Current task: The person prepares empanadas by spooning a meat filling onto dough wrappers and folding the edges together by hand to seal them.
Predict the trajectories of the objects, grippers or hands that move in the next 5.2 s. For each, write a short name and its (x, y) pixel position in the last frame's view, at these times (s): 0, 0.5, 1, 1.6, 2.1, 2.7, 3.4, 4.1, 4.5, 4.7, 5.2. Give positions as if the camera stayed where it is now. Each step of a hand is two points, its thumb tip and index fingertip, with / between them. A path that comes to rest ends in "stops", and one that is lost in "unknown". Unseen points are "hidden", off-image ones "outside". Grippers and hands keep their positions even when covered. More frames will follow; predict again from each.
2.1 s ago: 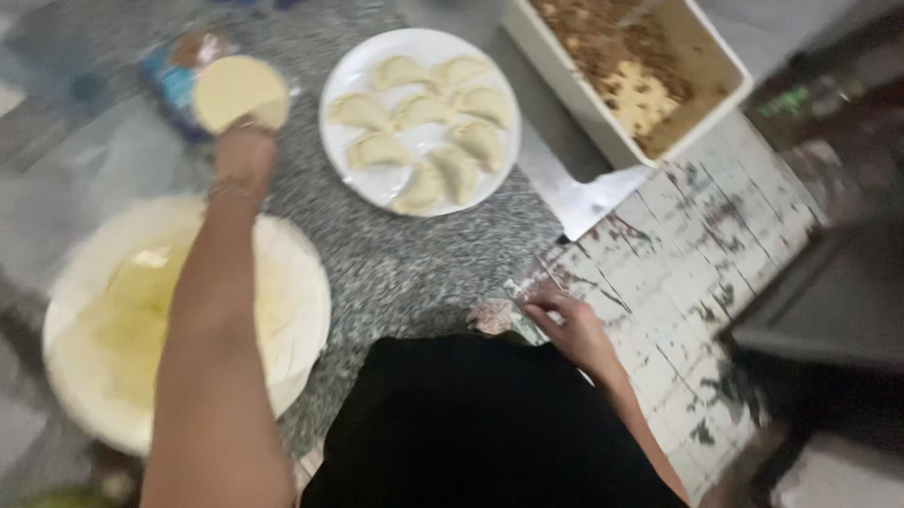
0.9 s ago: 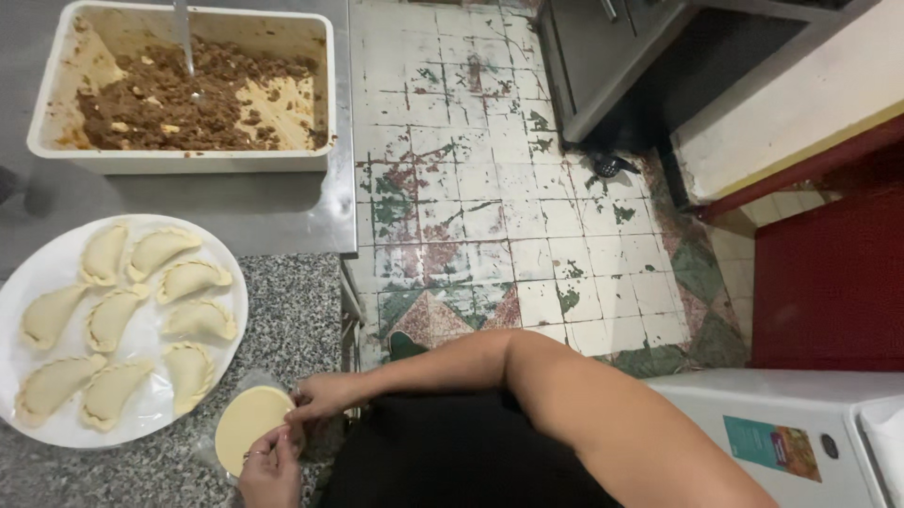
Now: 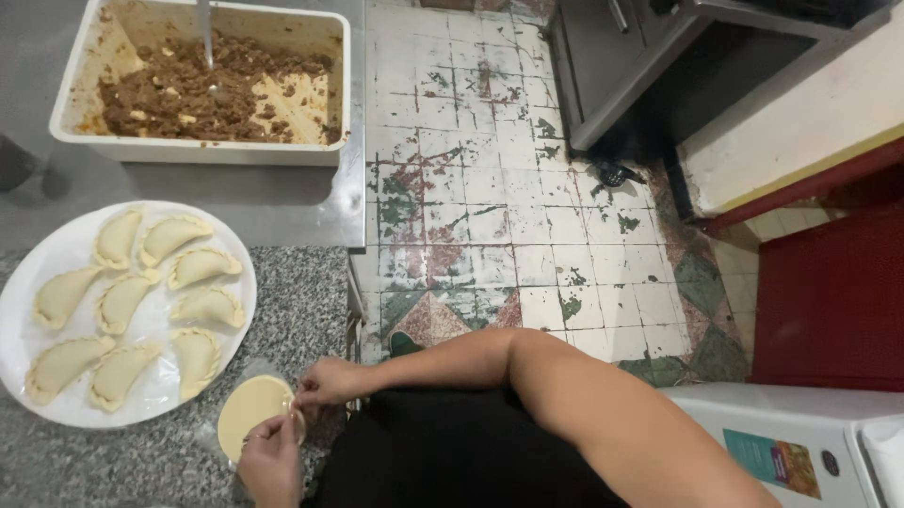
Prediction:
dough wrapper for one empanada: (256, 415) (208, 452) (275, 411) (251, 406) (329, 343) (394, 240) (310, 141) (346, 74) (352, 101) hidden hidden
stack of round dough wrappers: (256, 418) (280, 400) hidden hidden (294, 398) stops
clear plastic separator film: hidden (178, 483) (219, 451) (235, 428) (69, 490) hidden hidden hidden hidden hidden hidden
metal spoon: (206, 31) (206, 31) (206, 31) (206, 31) (206, 31) (206, 31) (206, 31) (222, 39) (272, 64) (320, 93) (322, 72)
left hand: (288, 418)/(286, 423) (157, 487)/(163, 484) (267, 415)/(251, 414) (264, 396)/(278, 385) outside (356, 236)/(351, 216) (291, 158)/(280, 125) (347, 84)/(313, 88) (349, 122)/(313, 106) unknown
right hand: (293, 405)/(300, 404) (308, 383)/(324, 382) (272, 380)/(266, 379) (259, 395)/(273, 397) (324, 329)/(332, 338) (391, 219)/(388, 215) (245, 25)/(247, 23) (230, 19)/(234, 25) (286, 62)/(289, 50) (321, 75)/(321, 65) (324, 55)/(327, 61)

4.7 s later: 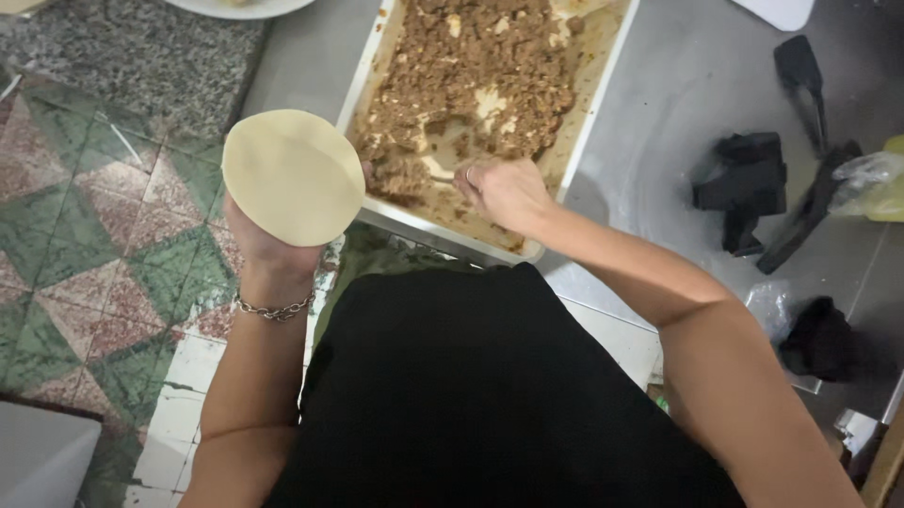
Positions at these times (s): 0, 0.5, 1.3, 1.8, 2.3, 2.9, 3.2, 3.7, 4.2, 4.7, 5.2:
dough wrapper for one empanada: hidden hidden hidden (432, 103) (422, 108) (338, 109) (332, 111) (356, 109) (425, 133) (434, 135) (432, 154)
metal spoon: (435, 176) (435, 179) (479, 143) (485, 153) (523, 134) (450, 176) (431, 184) (503, 147) (472, 151) (486, 195) (536, 193)
right hand: (462, 188)/(479, 195) (460, 192)/(459, 195) (512, 197)/(503, 186) (520, 199)/(513, 185) (555, 181)/(549, 173) (489, 193)/(495, 194) (451, 195)/(455, 189) (526, 183)/(525, 174) (511, 202)/(511, 202) (519, 237)/(520, 235) (574, 229)/(577, 232)

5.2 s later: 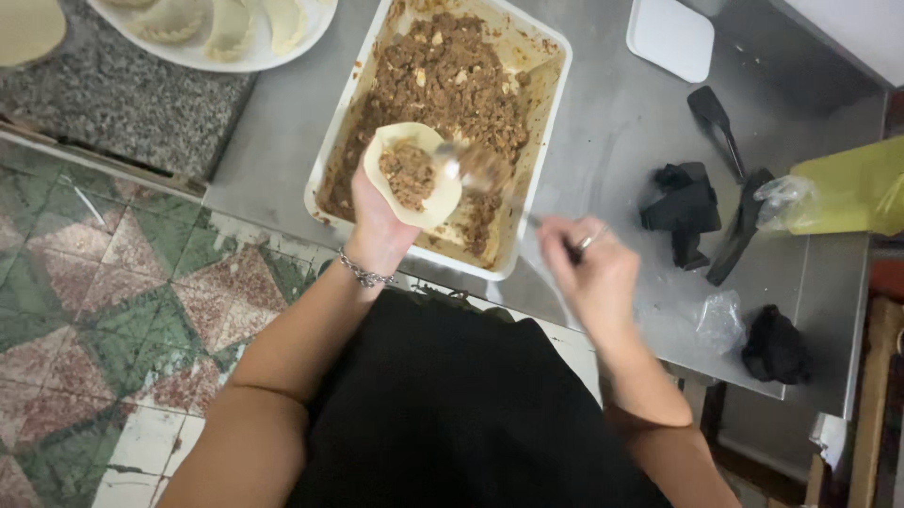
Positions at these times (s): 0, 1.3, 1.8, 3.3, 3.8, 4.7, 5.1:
dough wrapper for one empanada: (412, 174) (12, 352) outside outside outside outside outside
metal spoon: (508, 199) (540, 119) stops
left hand: (359, 138)/(394, 108) outside outside outside outside outside outside
right hand: (544, 230)/(547, 233) (95, 375)/(105, 368) outside outside outside outside outside

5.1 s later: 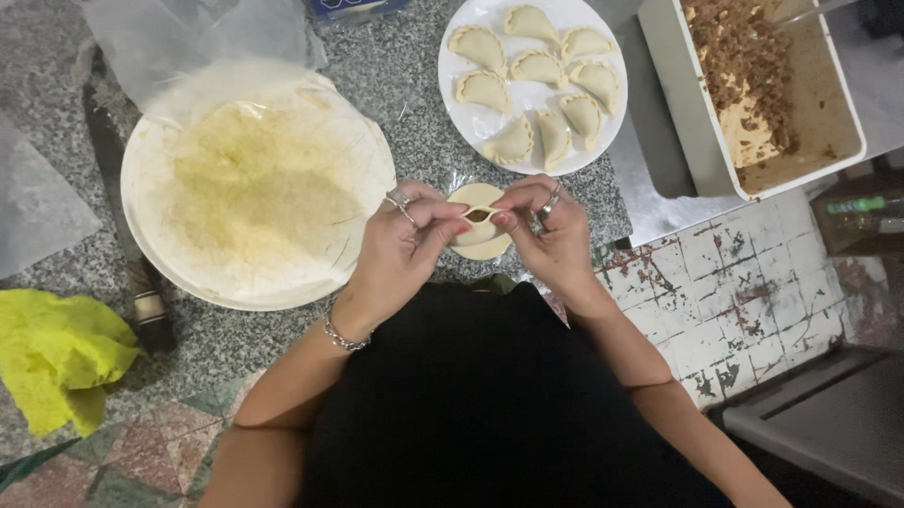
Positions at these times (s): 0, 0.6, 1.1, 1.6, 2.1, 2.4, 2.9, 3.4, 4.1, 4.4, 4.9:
dough wrapper for one empanada: (479, 222) (469, 224) (477, 229) (517, 261) (560, 241) (558, 234) (553, 237) (552, 234) (556, 238) (555, 242) (552, 245)
left hand: (464, 220)/(467, 209) (457, 216)/(458, 208) (469, 221)/(468, 215) (517, 248)/(511, 244) (567, 205)/(570, 207) (573, 202)/(581, 199) (566, 202)/(567, 208) (568, 207)/(571, 212) (571, 216)/(568, 218) (569, 218)/(569, 222) (565, 222)/(564, 223)
right hand: (494, 212)/(494, 207) (482, 205)/(482, 209) (491, 210)/(493, 210) (531, 255)/(531, 243) (578, 225)/(574, 226) (582, 217)/(581, 210) (576, 217)/(567, 212) (581, 221)/(574, 220) (578, 236)/(574, 222) (575, 239)/(567, 236) (564, 242)/(561, 236)

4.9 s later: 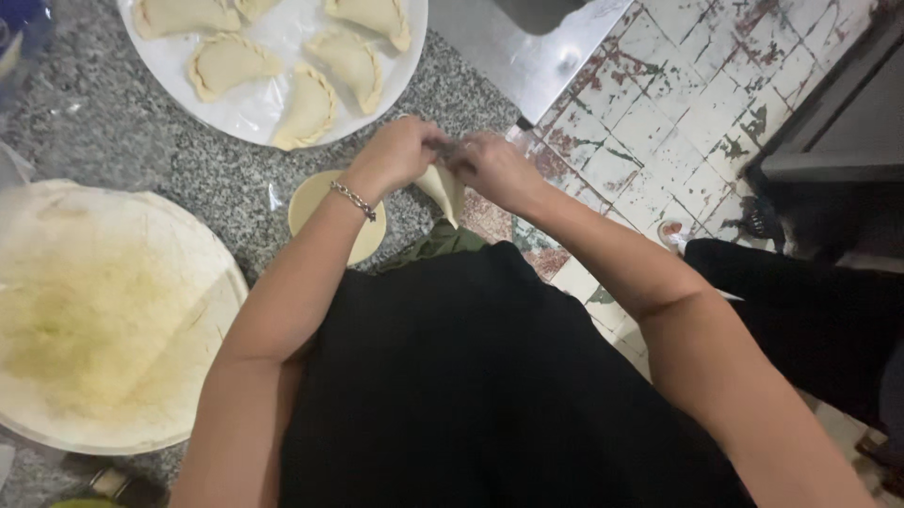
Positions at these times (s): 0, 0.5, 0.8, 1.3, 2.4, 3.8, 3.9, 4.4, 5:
left hand: (438, 156)/(441, 154) (432, 159)/(438, 159) (441, 166)/(439, 166) (448, 174)/(444, 178) (448, 159)/(447, 159) (455, 163)/(450, 165) (454, 160)/(450, 162) (419, 167)/(410, 158) (415, 174)/(419, 160)
right hand: (455, 173)/(449, 167) (446, 177)/(442, 171) (462, 176)/(450, 163) (466, 185)/(455, 179) (469, 169)/(459, 165) (461, 199)/(451, 174) (461, 196)/(451, 180) (464, 196)/(455, 186) (427, 200)/(424, 154)

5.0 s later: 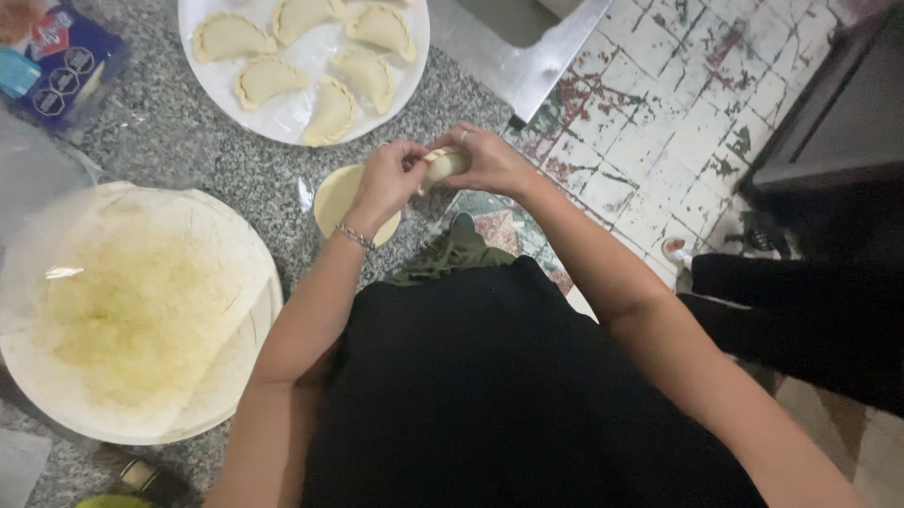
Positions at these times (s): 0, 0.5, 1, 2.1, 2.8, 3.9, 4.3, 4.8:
dough wrapper for one empanada: (444, 165) (470, 123) (466, 115) (472, 112) (477, 107) (253, 35) outside outside
left hand: (426, 163)/(429, 154) (458, 128)/(455, 122) (458, 117)/(450, 117) (465, 141)/(450, 123) (458, 137)/(451, 134) (277, 56)/(243, 42) outside outside
right hand: (438, 188)/(433, 148) (472, 121)/(471, 96) (463, 114)/(461, 83) (475, 104)/(470, 88) (486, 98)/(486, 78) (361, 39)/(360, 13) (282, 8)/outside outside

